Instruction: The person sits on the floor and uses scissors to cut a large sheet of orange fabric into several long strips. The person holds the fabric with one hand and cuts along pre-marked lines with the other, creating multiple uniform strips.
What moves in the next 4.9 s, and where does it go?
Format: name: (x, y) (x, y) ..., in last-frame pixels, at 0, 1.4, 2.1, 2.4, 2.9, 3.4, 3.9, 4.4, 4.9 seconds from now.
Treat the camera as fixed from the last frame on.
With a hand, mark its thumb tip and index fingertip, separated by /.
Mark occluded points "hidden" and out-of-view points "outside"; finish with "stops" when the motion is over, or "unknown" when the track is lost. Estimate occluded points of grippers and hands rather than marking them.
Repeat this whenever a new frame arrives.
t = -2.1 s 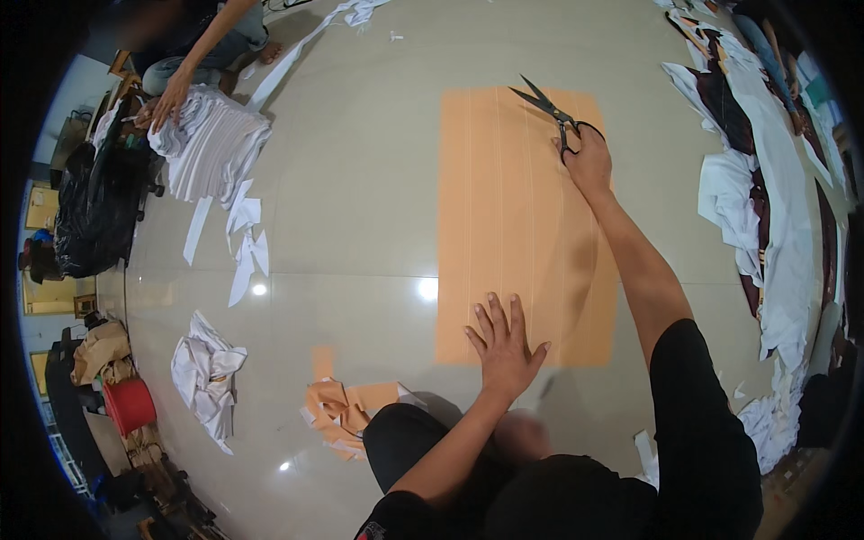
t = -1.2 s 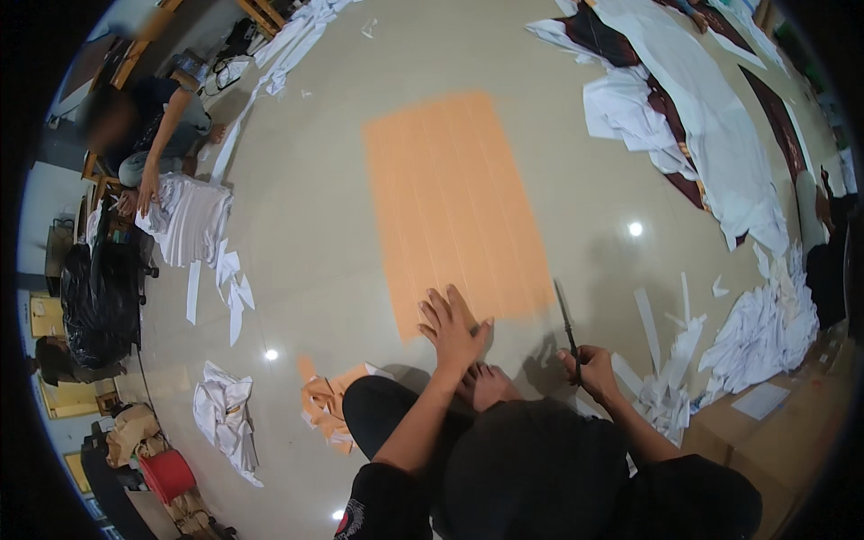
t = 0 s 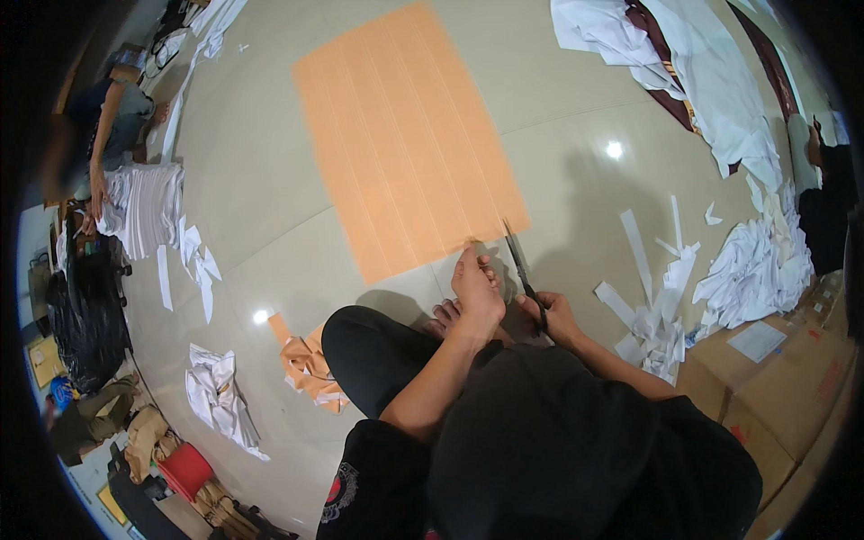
black scissors: (524, 275) (520, 275) (518, 272) (517, 271) (518, 272) (518, 274) (518, 259) (514, 254) (513, 253)
left hand: (468, 245)/(476, 251) (498, 234)/(499, 248) (498, 234)/(500, 247) (498, 234)/(501, 246) (498, 235)/(501, 246) (495, 234)/(502, 245) stops
right hand: (519, 297)/(525, 314) (515, 289)/(519, 306) (512, 290)/(518, 306) (513, 291)/(519, 307) (514, 292)/(520, 307) (514, 295)/(521, 308) (511, 281)/(518, 295) stops

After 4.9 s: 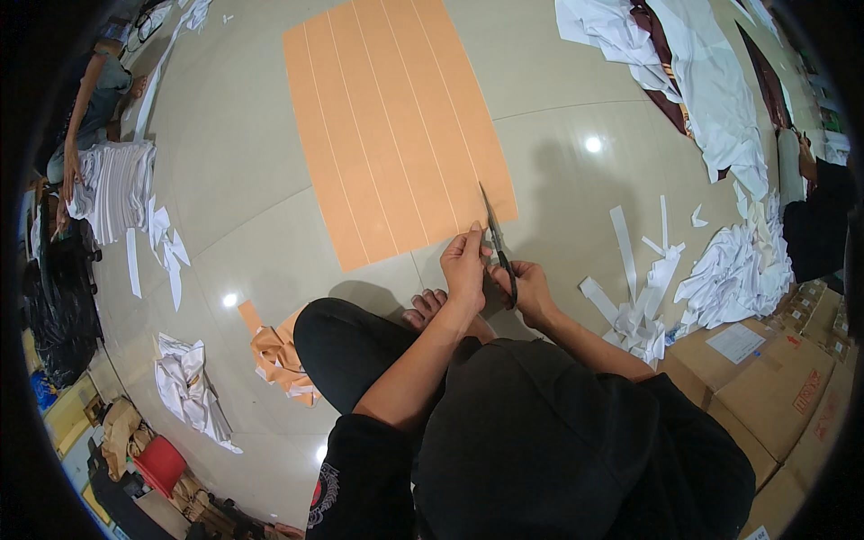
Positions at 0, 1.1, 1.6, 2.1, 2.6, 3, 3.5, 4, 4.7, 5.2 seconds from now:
black scissors: (498, 244) (494, 226) (494, 224) (494, 227) (489, 208) (490, 207) (488, 208) (487, 197) (482, 186) (483, 186)
right hand: (493, 268)/(499, 281) (487, 246)/(494, 262) (487, 243)/(495, 260) (487, 245)/(497, 261) (484, 225)/(493, 246) (483, 225)/(488, 243) (481, 223)/(491, 243) (481, 209)/(490, 235) (474, 198)/(484, 221) (475, 199)/(484, 222)

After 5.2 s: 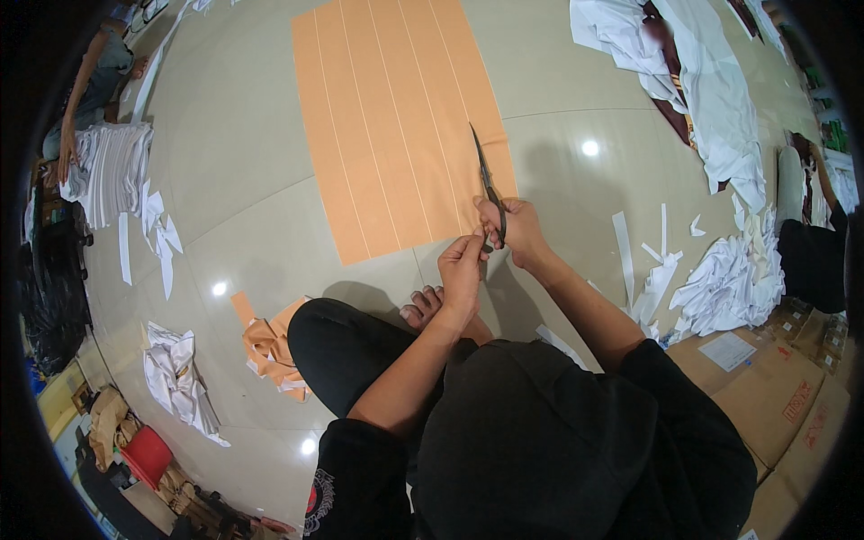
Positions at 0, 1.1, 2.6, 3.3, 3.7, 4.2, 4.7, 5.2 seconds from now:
black scissors: (489, 185) (482, 165) (477, 144) (473, 128) (473, 125) (473, 129) (468, 112) (468, 112)
right hand: (480, 198)/(488, 221) (472, 179)/(481, 199) (465, 155)/(476, 175) (461, 138)/(474, 158) (460, 137)/(473, 155) (458, 141)/(472, 156) (455, 121)/(468, 141) (454, 123)/(467, 139)

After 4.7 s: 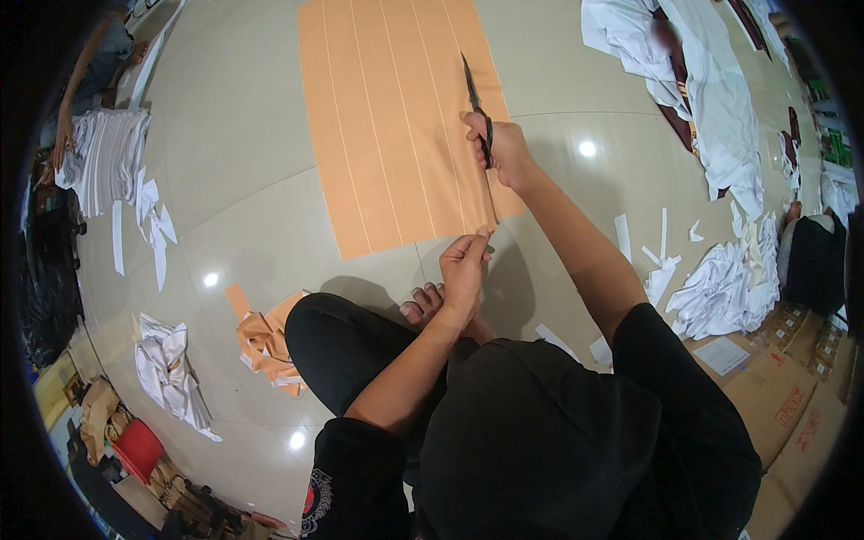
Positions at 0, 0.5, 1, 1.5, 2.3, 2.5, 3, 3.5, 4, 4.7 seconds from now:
black scissors: (477, 108) (476, 108) (475, 96) (473, 94) (469, 78) (469, 78) (469, 80) (465, 64) (464, 62) (462, 51)
right hand: (464, 117)/(476, 137) (462, 119)/(474, 135) (462, 104)/(473, 124) (459, 102)/(470, 118) (455, 85)/(466, 102) (455, 84)/(466, 101) (453, 90)/(462, 100) (451, 71)/(462, 88) (449, 69)/(460, 85) (449, 56)/(459, 73)

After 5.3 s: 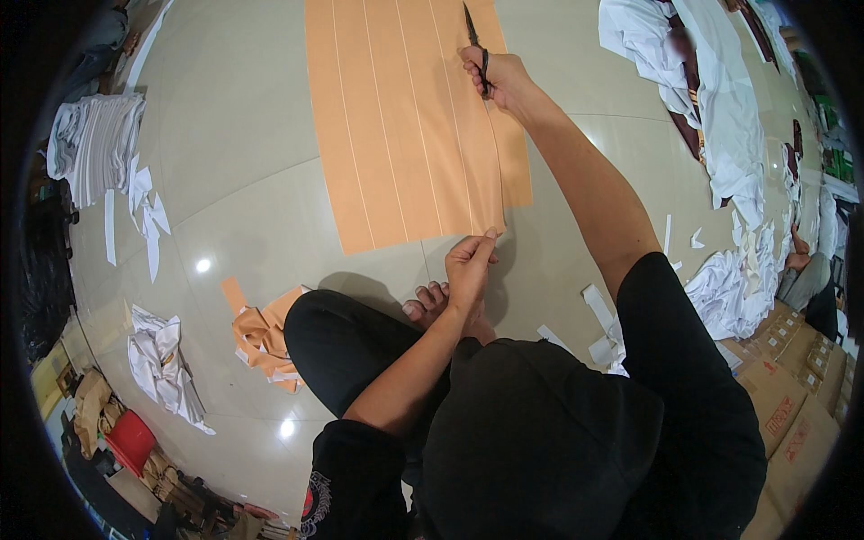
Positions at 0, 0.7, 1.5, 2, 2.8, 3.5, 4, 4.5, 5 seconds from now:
black scissors: (477, 45) (474, 31) (473, 32) (476, 25) (483, 30) (477, 30) (475, 27) (474, 16) (475, 17)
right hand: (458, 51)/(468, 65) (456, 32)/(466, 49) (454, 36)/(462, 47) (456, 17)/(462, 28) (458, 19)/(467, 29) (453, 8)/(465, 18) (452, 3)/(464, 13) outside/(464, 8) outside/(464, 6)

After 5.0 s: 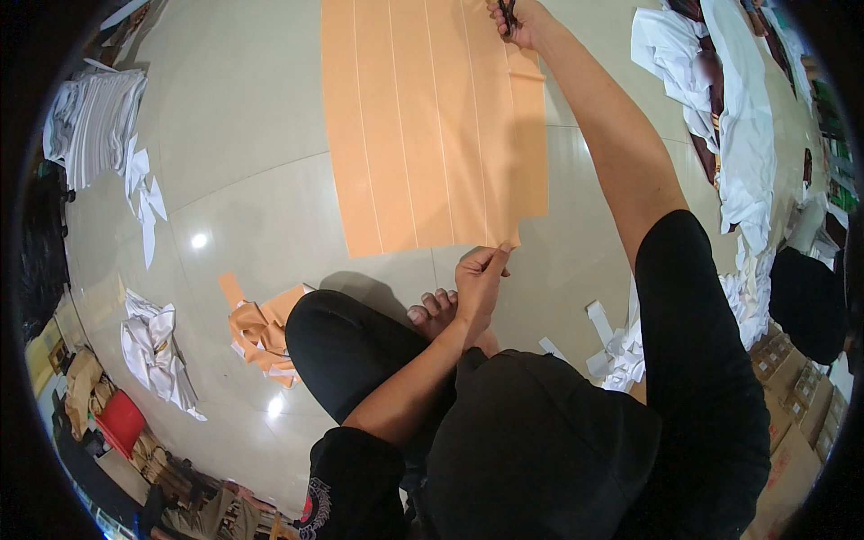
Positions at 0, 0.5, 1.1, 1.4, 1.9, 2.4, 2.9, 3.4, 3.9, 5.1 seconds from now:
black scissors: (508, 13) (509, 12) (505, 11) (510, 11) (512, 14) (524, 36) (552, 207) (563, 195) (493, 120) (507, 200)
orange fabric strip: (529, 108) (529, 108) (529, 108) (529, 108) (529, 108) (529, 108) (529, 222) (231, 316) (248, 327) (248, 327)
left hand: (505, 245)/(508, 263) (507, 245)/(509, 263) (505, 247)/(508, 264) (506, 247)/(509, 265) (507, 247)/(512, 263) (515, 251)/(521, 250) (518, 245)/(523, 217) (208, 385)/(202, 360) (286, 318)/(255, 300) (406, 226)/(403, 230)
right hand: outside/(498, 1) outside outside outside outside (539, 68)/(546, 67) (542, 249)/(541, 247) (551, 233)/(552, 234) (497, 158)/(516, 146) (515, 218)/(535, 204)

